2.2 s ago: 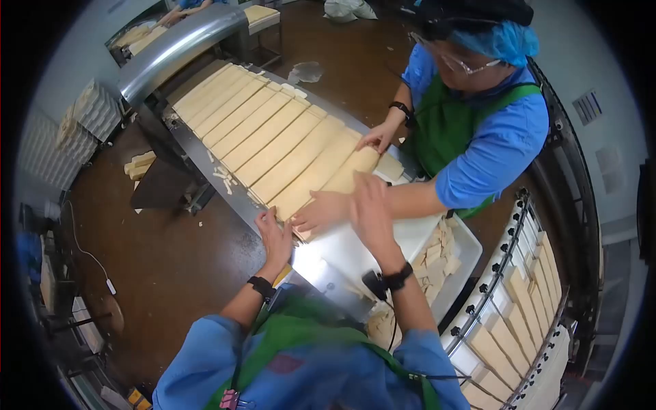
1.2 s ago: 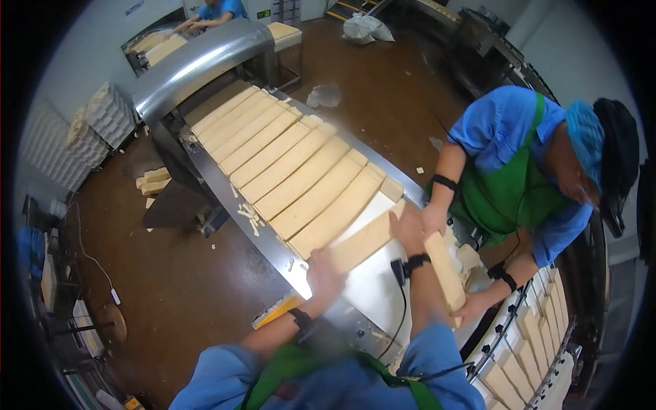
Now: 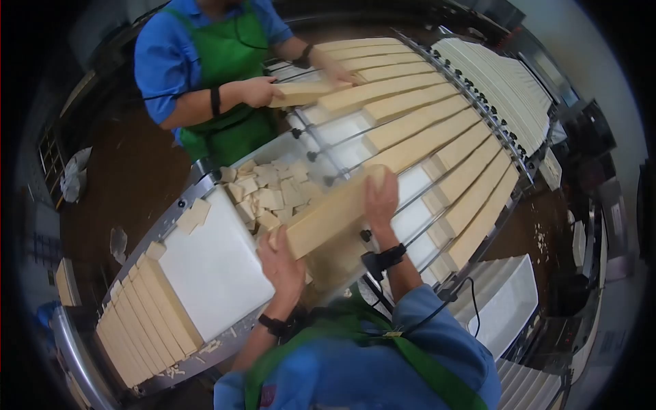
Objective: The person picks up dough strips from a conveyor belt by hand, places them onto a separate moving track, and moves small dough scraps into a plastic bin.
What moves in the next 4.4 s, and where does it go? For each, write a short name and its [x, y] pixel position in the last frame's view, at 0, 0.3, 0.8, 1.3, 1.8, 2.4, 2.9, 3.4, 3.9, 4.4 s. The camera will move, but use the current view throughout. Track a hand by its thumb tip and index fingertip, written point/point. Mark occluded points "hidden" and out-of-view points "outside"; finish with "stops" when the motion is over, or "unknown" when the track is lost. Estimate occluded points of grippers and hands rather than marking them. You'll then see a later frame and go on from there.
long dough strip: [330, 215] [392, 196] [407, 187] [407, 183] [428, 182] stops
long dough strip: [170, 305] [170, 305] [170, 305] [170, 305] [170, 305] [189, 285] [222, 268] [261, 259] [396, 231] [407, 221]
left hand: [294, 255]/[282, 227] [379, 227]/[367, 193] [381, 199]/[373, 173] [367, 206]/[366, 181] [216, 315]/[197, 316] [200, 328]/[181, 337] [212, 317]/[187, 313] [245, 301]/[217, 285] [390, 267]/[379, 236] [404, 243]/[395, 220]
right hand: [367, 178]/[381, 169] [414, 163]/[425, 164] [417, 165]/[433, 161] [378, 206]/[387, 181] [268, 227]/[258, 204] [153, 267]/[149, 254] [196, 234]/[206, 221] [272, 228]/[286, 215] [431, 194]/[433, 199] [432, 198]/[448, 191]

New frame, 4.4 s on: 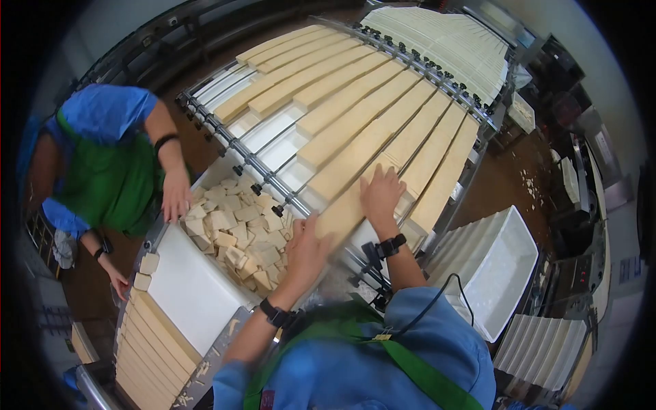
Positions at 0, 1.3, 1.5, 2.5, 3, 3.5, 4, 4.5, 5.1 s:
long dough strip: [348, 208] [374, 184] [365, 192] [373, 184] [384, 180] [369, 188] [368, 188] [372, 181] [364, 183]
long dough strip: [158, 340] [158, 340] [158, 340] [158, 340] [158, 340] [158, 340] [158, 340] [158, 340] [174, 307]
left hand: [329, 236]/[314, 214] [268, 292]/[266, 281] [275, 306]/[272, 295] [279, 309]/[273, 300] [280, 310]/[274, 305] [282, 311]/[274, 304] [281, 311]/[273, 304] [257, 317]/[248, 310] [195, 346]/[180, 360]
right hand: [364, 177]/[381, 164] [325, 237]/[317, 228] [326, 235]/[318, 228] [327, 233]/[317, 225] [325, 235]/[319, 229] [331, 231]/[318, 227] [328, 230]/[320, 226] [331, 229]/[316, 208] [178, 302]/[163, 291]

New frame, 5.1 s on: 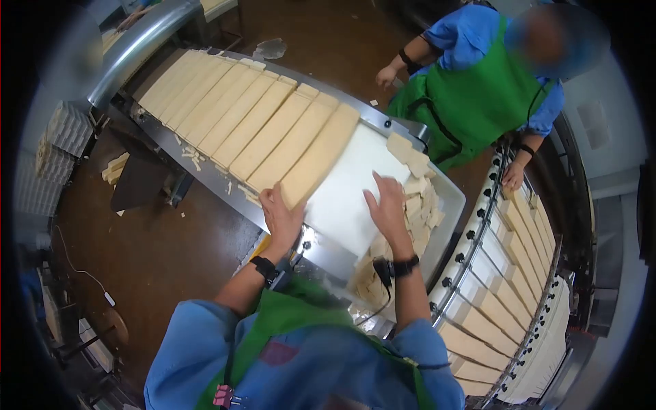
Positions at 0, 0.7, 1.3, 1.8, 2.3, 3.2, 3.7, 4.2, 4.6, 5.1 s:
long dough strip: [320, 156] [314, 146] [385, 212] [467, 368] [457, 386] [478, 406] outside [476, 403] [468, 389] [462, 374]
left hand: [301, 205]/[276, 182] [306, 208]/[286, 182] [328, 227]/[332, 192] [411, 344]/[437, 327] [424, 367]/[442, 354] [426, 352]/[449, 350] [383, 283]/[388, 269] [364, 300]/[371, 289] [360, 305]/[371, 294] [365, 301]/[374, 290]
right hand: [366, 195]/[376, 174] [342, 124]/[352, 122] [408, 201]/[417, 207] [471, 361]/[468, 361] [460, 356]/[455, 363] [420, 357]/[440, 352] [425, 360]/[433, 357] [424, 358]/[430, 352] [424, 356]/[429, 350] [418, 351]/[440, 341]

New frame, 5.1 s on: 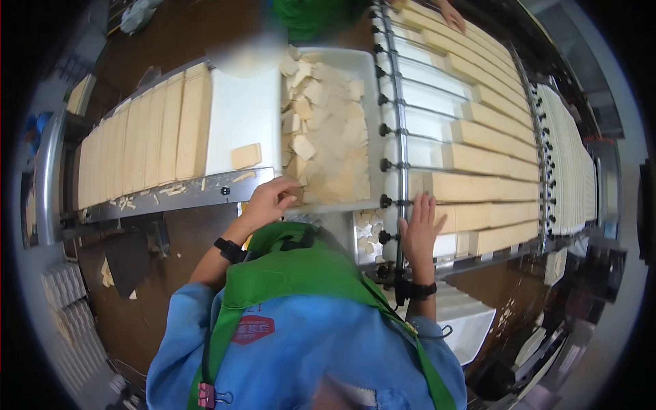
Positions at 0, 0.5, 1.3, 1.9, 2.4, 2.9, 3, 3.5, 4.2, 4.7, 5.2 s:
long dough strip: [456, 217] [474, 225] stops
long dough strip: [194, 123] [182, 117] [202, 116] [234, 107] [426, 204] [441, 265] [441, 264] [456, 264] [493, 265] [479, 264] [477, 262]
small dough scrap: hidden hidden hidden hidden hidden hidden hidden hidden hidden [410, 262] [348, 188]
left hand: [293, 200]/[297, 183] [198, 166]/[172, 163] [204, 156]/[181, 148] [232, 154]/[208, 134] [361, 208]/[381, 168] [399, 292]/[417, 251] [401, 292]/[415, 250] [414, 282]/[426, 247] [422, 260]/[435, 237] [408, 253]/[437, 238] [345, 192]/[358, 171]
right hand: [404, 220]/[419, 195] [238, 109]/[237, 87] [220, 71]/[231, 65] [266, 67]/[280, 68] [476, 211]/[479, 211] [470, 238]/[468, 245] [466, 236]/[466, 246] [470, 242]/[483, 244] [429, 262]/[451, 248] [413, 261]/[437, 243] [413, 260]/[411, 250]

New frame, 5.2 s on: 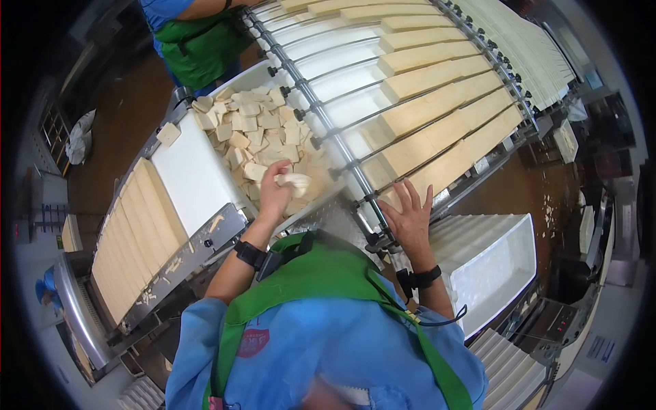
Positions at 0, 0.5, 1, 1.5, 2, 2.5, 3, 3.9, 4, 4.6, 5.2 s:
long dough strip: [434, 176] [424, 174] [397, 174] [316, 190] hidden hidden hidden hidden hidden hidden hidden
long dough strip: [151, 213] [151, 213] [151, 213] [151, 213] [171, 210] [170, 204] [194, 184] [318, 63] [323, 61] [354, 48] hidden
left hand: [293, 187]/[293, 164] [270, 197]/[259, 184] [245, 226]/[246, 216] [181, 258]/[171, 265] [168, 244]/[152, 251] [171, 236]/[152, 242] [182, 223]/[160, 218] [287, 86]/[271, 56] [295, 79]/[280, 52] [311, 63]/[298, 45] [184, 212]/[172, 205]
right hand: [388, 212]/[380, 203] [385, 209]/[380, 181] [360, 205]/[355, 169] [176, 229]/[152, 207] [139, 193]/[135, 181] [140, 185]/[140, 170] [179, 145]/[191, 130] [346, 36]/[358, 35] [349, 37]/[361, 38] [316, 63]/[327, 45] [196, 106]/[188, 86]

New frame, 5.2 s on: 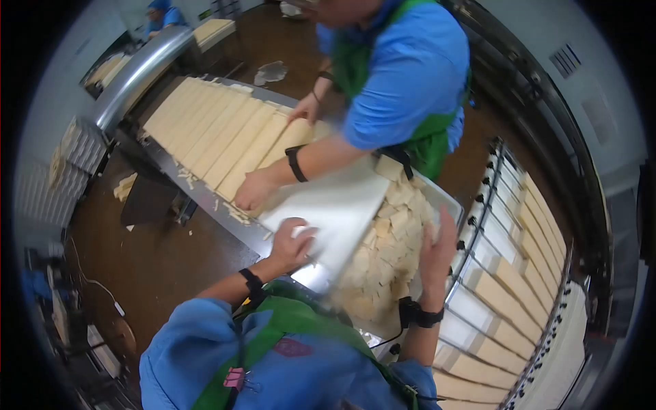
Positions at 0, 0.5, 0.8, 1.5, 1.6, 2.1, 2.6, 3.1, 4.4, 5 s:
long dough strip: [252, 155] [257, 155] [262, 160] [302, 187] [306, 187] [421, 263] [480, 312] [489, 315] [505, 294] [505, 294]
left hand: [309, 240]/[312, 226] [232, 194]/[215, 180] [239, 190]/[219, 173] [264, 198]/[261, 168] [269, 200]/[267, 171] [372, 249]/[395, 227] [468, 306]/[484, 287] [457, 292]/[470, 280] [328, 262]/[334, 262] [322, 258]/[329, 257]
right hand: [426, 227]/[443, 209] [249, 149]/[255, 125] [268, 124]/[280, 111] [340, 170]/[355, 172] [340, 178]/[354, 178] [461, 278]/[476, 285] [487, 316]/[494, 325] [455, 300]/[476, 293] [390, 243]/[401, 229] [370, 276]/[381, 269]

